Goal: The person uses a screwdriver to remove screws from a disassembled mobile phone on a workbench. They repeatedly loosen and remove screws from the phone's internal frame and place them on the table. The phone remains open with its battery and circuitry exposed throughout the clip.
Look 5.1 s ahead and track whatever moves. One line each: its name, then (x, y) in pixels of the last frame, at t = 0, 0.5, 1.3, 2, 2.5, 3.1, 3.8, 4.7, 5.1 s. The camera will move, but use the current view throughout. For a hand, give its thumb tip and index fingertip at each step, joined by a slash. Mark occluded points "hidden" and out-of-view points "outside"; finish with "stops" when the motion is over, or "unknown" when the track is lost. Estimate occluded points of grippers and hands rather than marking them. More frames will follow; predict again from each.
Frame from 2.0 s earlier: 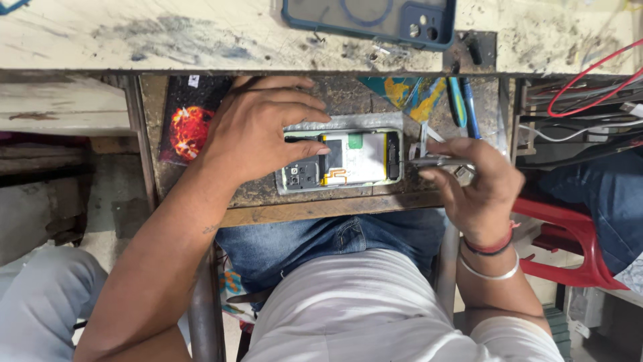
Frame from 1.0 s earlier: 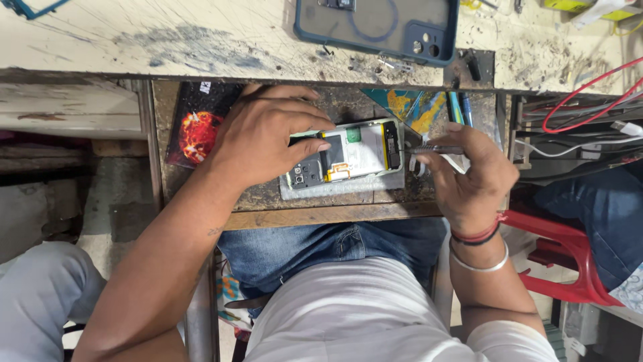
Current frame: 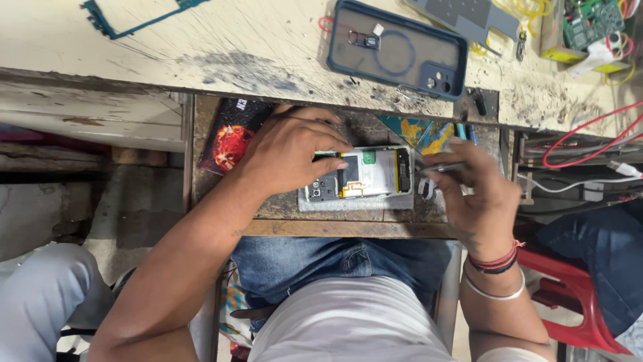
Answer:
silver precision screwdriver: (444, 167) (377, 4) (419, 136) (404, 144) (401, 147) (466, 182) (457, 194) (445, 195) (442, 196)
left hand: (343, 167)/(349, 150) (342, 162)/(342, 151) (350, 155)/(348, 123) (346, 150)/(347, 138) (347, 151)/(344, 138) (343, 169)/(346, 140) (344, 169)/(346, 141) (345, 169)/(348, 146) (344, 168)/(349, 146)
right hand: (434, 169)/(468, 143) (371, 1)/outside (418, 133)/(458, 132) (407, 144)/(436, 141) (402, 147)/(434, 145) (459, 179)/(504, 168) (444, 192)/(479, 179) (435, 198)/(444, 185) (429, 198)/(443, 186)

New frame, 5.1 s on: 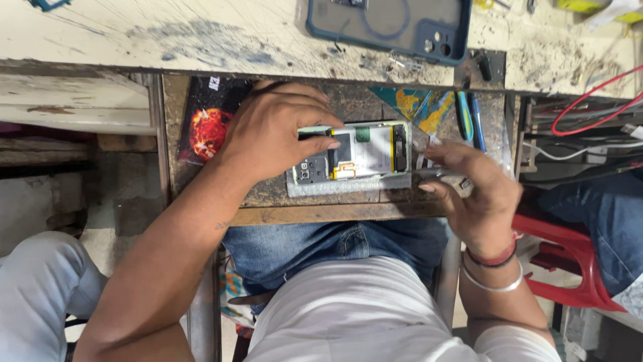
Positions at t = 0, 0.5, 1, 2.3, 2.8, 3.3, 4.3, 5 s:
silver precision screwdriver: (440, 174) (442, 172) (470, 81) (397, 116) (396, 116) (392, 121) (459, 175) (445, 177)
left hand: (334, 148)/(338, 124) (334, 147)/(336, 125) (333, 146)/(334, 126) (339, 131)/(335, 100) (336, 123)/(332, 111) (337, 128)/(333, 110) (336, 155)/(338, 114) (337, 154)/(338, 115)
right hand: (427, 176)/(441, 163) (427, 174)/(451, 157) (442, 85)/(513, 77) (394, 120)/(438, 115) (389, 121)/(430, 115) (383, 125)/(425, 119) (440, 174)/(489, 163) (435, 178)/(464, 159)

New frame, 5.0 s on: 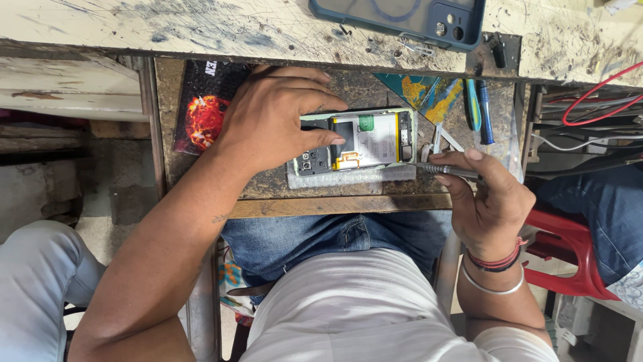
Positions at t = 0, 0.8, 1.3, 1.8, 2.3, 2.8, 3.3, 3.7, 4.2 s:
silver precision screwdriver: (452, 170) (440, 168) (444, 167) (438, 168) (444, 164) (452, 160) outside outside (406, 113)
left hand: (340, 145)/(342, 104) (339, 143)/(344, 109) (338, 143)/(344, 111) (340, 141)/(345, 111) (340, 142)/(344, 112) (340, 143)/(344, 115) (337, 144)/(336, 117) (338, 143)/(331, 113) (346, 127)/(340, 83)
right hand: (441, 171)/(473, 152) (422, 169)/(452, 148) (421, 168)/(447, 153) (421, 170)/(452, 152) (424, 167)/(447, 150) (432, 161)/(475, 138) outside outside (406, 118)/(449, 115)

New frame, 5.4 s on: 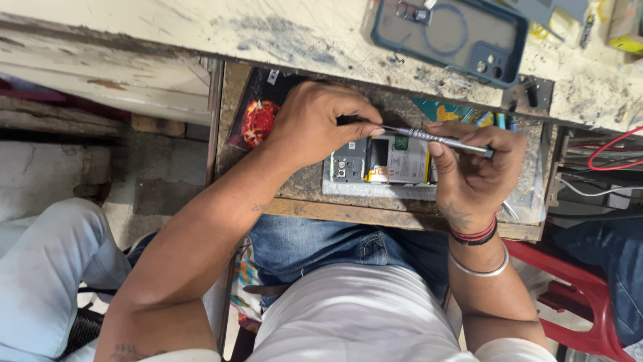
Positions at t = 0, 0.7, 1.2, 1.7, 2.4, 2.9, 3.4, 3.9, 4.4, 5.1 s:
silver precision screwdriver: (438, 140) (398, 177) (387, 179) (409, 169) (432, 149) (428, 150) (425, 153) (398, 178) (366, 186) (362, 181)
left hand: (380, 135)/(378, 118) (373, 153)/(382, 117) (373, 153)/(381, 117) (374, 151)/(381, 122) (374, 151)/(374, 134) (373, 149)/(373, 133) (374, 153)/(375, 134) (371, 151)/(382, 121) (373, 151)/(381, 123) (371, 149)/(379, 127)
right hand: (433, 144)/(473, 144) (384, 180)/(417, 161) (372, 186)/(388, 169) (400, 171)/(425, 154) (425, 152)/(465, 144) (422, 154)/(463, 143) (418, 155)/(458, 146) (399, 185)/(430, 161) (367, 193)/(377, 180) (352, 204)/(347, 192)

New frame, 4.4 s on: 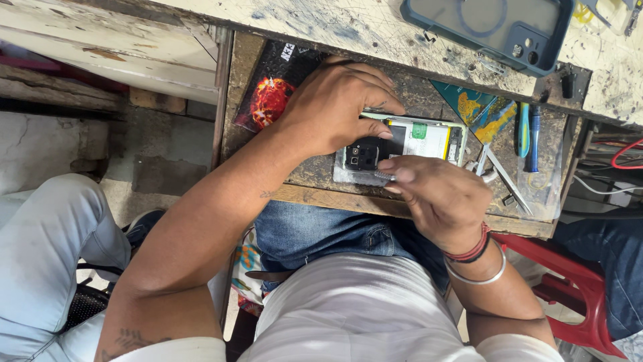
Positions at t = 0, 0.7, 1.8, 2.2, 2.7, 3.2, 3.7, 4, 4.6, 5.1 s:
silver precision screwdriver: (386, 177) (382, 172) (491, 119) (541, 94) (567, 81) (573, 80) (516, 71) (544, 78) (521, 193) (512, 201)
opened phone with exposed battery: (405, 146) (402, 147) (401, 148) (400, 148) (402, 147) (402, 147) (402, 147) (402, 147) (399, 151) (394, 176)
blue translucent phone case: (488, 17) (488, 17) (488, 17) (488, 17) outside outside (486, 4) (487, 6) (485, 16) (485, 16)
worn wooden drawer: (388, 191) (388, 191) (388, 191) (388, 191) (388, 191) (388, 191) (388, 191) (388, 191) (388, 191) (420, 192)
left hand: (391, 139)/(401, 110) (389, 137)/(399, 114) (389, 136)/(397, 115) (389, 140)/(398, 119) (389, 139)/(397, 116) (388, 139)/(396, 115) (389, 138)/(396, 117) (388, 137)/(396, 117) (391, 136)/(397, 121) (363, 120)/(363, 95)
right hand: (385, 184)/(399, 172) (369, 196)/(367, 184) (373, 185)/(379, 168) (508, 100)/(524, 72) (544, 67)/(550, 51) (544, 68)/(556, 56) (531, 79)/(514, 50) (526, 82)/(535, 54) (516, 192)/(508, 182) (494, 196)/(500, 192)

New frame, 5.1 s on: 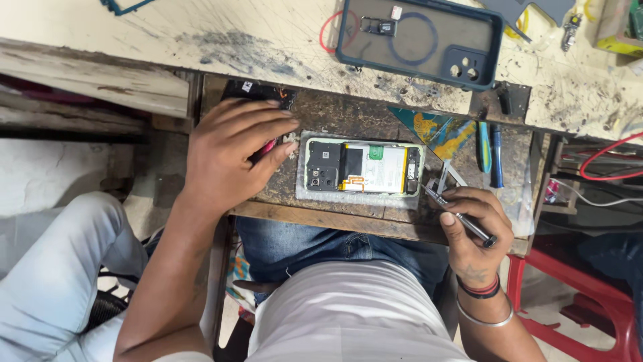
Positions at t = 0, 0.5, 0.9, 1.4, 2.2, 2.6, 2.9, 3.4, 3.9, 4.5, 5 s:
silver precision screwdriver: (460, 216) (451, 253) (431, 229) (388, 146) (382, 165) (379, 167) (379, 169) (387, 168) (460, 203) (458, 210) (436, 206)
opened phone with exposed battery: (363, 168) (363, 168) (363, 168) (363, 168) (363, 168) (363, 168) (363, 168) (363, 168) (355, 197) stops
worn wooden drawer: (362, 209) (353, 247) (329, 243) stops
left hand: (297, 146)/(293, 124) (287, 201)/(284, 169) (303, 135)/(325, 114) (309, 123)/(321, 106) (327, 145)/(329, 138) (326, 149)/(319, 144) (327, 154)/(320, 145) (331, 165)/(333, 132) (330, 188)/(337, 149) (329, 190)/(337, 154) (330, 191)/(337, 155)
right hand: (442, 212)/(449, 207) (436, 252)/(441, 246) (416, 226)/(424, 223) (371, 149)/(378, 138) (370, 173)/(378, 162) (365, 173)/(375, 166) (363, 173)/(372, 165) (379, 173)/(392, 162) (442, 203)/(512, 191) (444, 205)/(494, 198) (429, 205)/(450, 197)

